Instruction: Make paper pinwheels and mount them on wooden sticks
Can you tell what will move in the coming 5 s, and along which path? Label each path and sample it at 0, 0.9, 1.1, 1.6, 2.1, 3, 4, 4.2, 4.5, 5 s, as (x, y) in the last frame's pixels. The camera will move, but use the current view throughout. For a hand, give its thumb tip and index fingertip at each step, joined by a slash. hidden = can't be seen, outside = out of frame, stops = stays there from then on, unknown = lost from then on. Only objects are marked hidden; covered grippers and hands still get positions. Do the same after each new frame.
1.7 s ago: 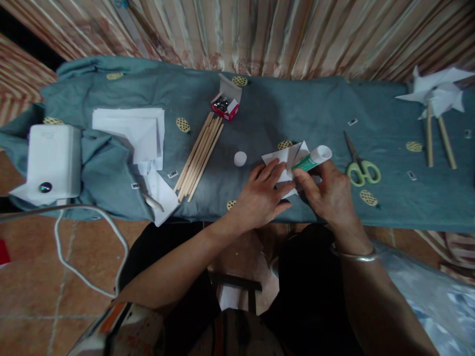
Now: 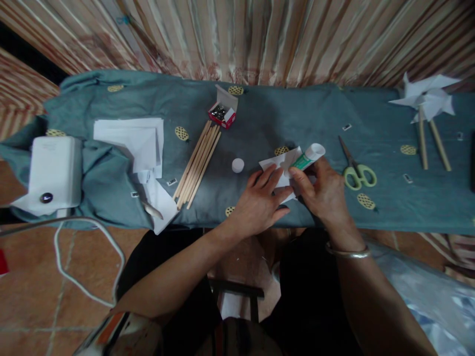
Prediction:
green and white glue stick: (306, 159) (307, 164) (350, 166) (359, 181) (322, 187) (304, 188) (249, 156) stops
white glue stick cap: (237, 165) (237, 165) (237, 165) (239, 166) (284, 187) (281, 187) (236, 166) (229, 163) stops
white paper square for pinwheel: (285, 173) (286, 172) (289, 174) (294, 179) (294, 179) (294, 179) (294, 179) (294, 181) (301, 177) (301, 198)
left hand: (287, 211)/(291, 190) (286, 210)/(291, 189) (287, 211)/(291, 190) (244, 171)/(247, 158) (293, 195)/(284, 178) (286, 198)/(284, 181) (245, 173)/(250, 151) (267, 184)/(277, 180) (279, 187)/(279, 187) (286, 215)/(289, 213)
right hand: (291, 170)/(297, 168) (294, 176)/(301, 176) (333, 169)/(331, 173) (380, 175)/(360, 180) (334, 192)/(330, 188) (321, 194)/(314, 188) (309, 189)/(302, 180) (312, 196)/(302, 183) (312, 200)/(302, 187) (299, 220)/(298, 219)

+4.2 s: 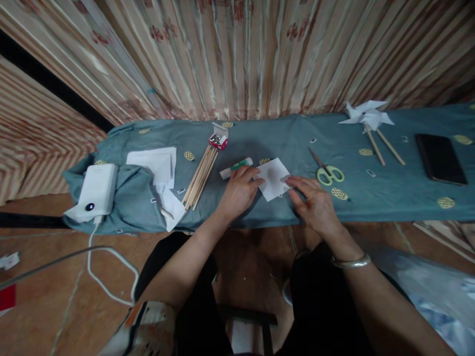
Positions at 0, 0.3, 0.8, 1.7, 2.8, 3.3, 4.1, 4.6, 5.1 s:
white paper square for pinwheel: (272, 179) (277, 176) (280, 192) (279, 190) (278, 190) (278, 190) (279, 192) (271, 191) (272, 191)
left hand: (256, 187)/(264, 184) (266, 188)/(267, 189) (273, 208)/(276, 208) (275, 207)/(279, 206) (274, 207)/(279, 205) (274, 206)/(279, 206) (271, 204)/(273, 203) (270, 214)/(270, 205) (268, 211)/(268, 209)
right hand: (289, 190)/(282, 182) (291, 195)/(283, 186) (284, 213)/(283, 212) (284, 202)/(283, 202) (283, 202)/(283, 204) (287, 207)/(273, 198) (297, 198)/(293, 180) (286, 209)/(277, 202) (285, 210)/(278, 203)

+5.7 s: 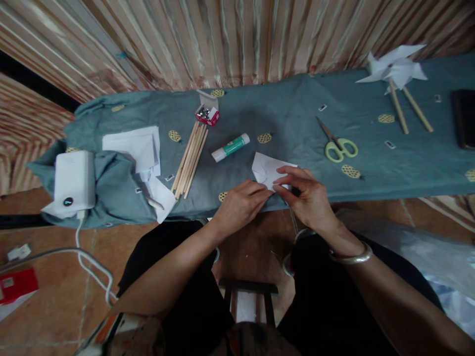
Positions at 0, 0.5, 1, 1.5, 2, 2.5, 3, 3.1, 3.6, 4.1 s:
left hand: (269, 200)/(274, 195) (269, 199)/(273, 195) (270, 200)/(273, 198) (270, 200)/(274, 198) (269, 200)/(273, 198) (269, 199)/(273, 196) (263, 193)/(261, 184) (267, 199)/(265, 190) (266, 199)/(264, 198) (266, 201)/(265, 200)
right hand: (277, 186)/(273, 187) (274, 186)/(272, 184) (275, 187)/(272, 185) (276, 187)/(269, 183) (278, 193)/(264, 185) (288, 183)/(277, 170) (288, 181)/(280, 174) (287, 181)/(279, 175) (288, 194)/(282, 188) (280, 191)/(277, 189)

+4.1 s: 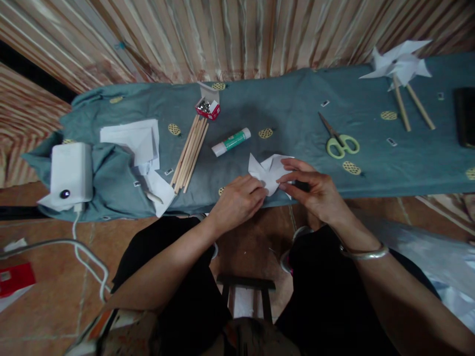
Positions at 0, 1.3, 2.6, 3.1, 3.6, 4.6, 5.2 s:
right hand: (280, 186)/(277, 184) (274, 181)/(276, 185) (273, 180)/(276, 183) (273, 181)/(275, 183) (273, 181)/(271, 179) (278, 188)/(264, 180) (274, 187)/(261, 179)

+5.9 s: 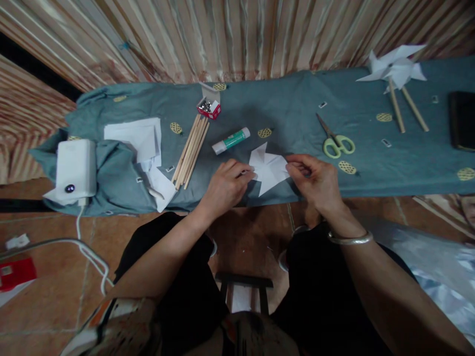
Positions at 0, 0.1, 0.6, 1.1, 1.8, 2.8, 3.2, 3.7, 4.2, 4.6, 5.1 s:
left hand: (248, 180)/(256, 177) (251, 183)/(257, 176) (260, 194)/(261, 192) (264, 193)/(265, 191) (249, 191)/(252, 188) (267, 191)/(265, 190) (266, 196)/(265, 196) (266, 196)/(266, 196) (266, 194)/(269, 188) (266, 195)/(269, 193) (265, 193)/(270, 192)
right hand: (287, 167)/(283, 161) (285, 170)/(282, 165) (285, 178)/(280, 166) (271, 192)/(272, 188) (275, 193)/(275, 177) (280, 194)/(274, 181) (285, 197)/(280, 192) (283, 191)/(278, 187) (273, 185)/(273, 185) stops

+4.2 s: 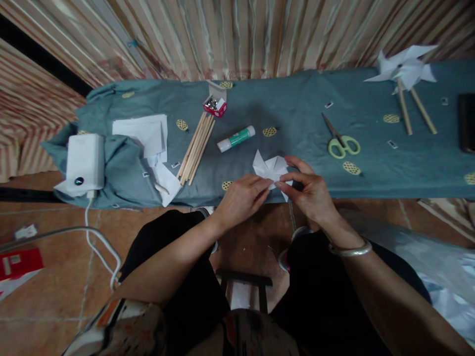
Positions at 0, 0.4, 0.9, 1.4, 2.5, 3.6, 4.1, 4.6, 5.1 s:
right hand: (277, 183)/(277, 183) (276, 182)/(276, 184) (277, 183)/(277, 185) (277, 184)/(276, 186) (282, 185)/(271, 178) (278, 188)/(267, 177) stops

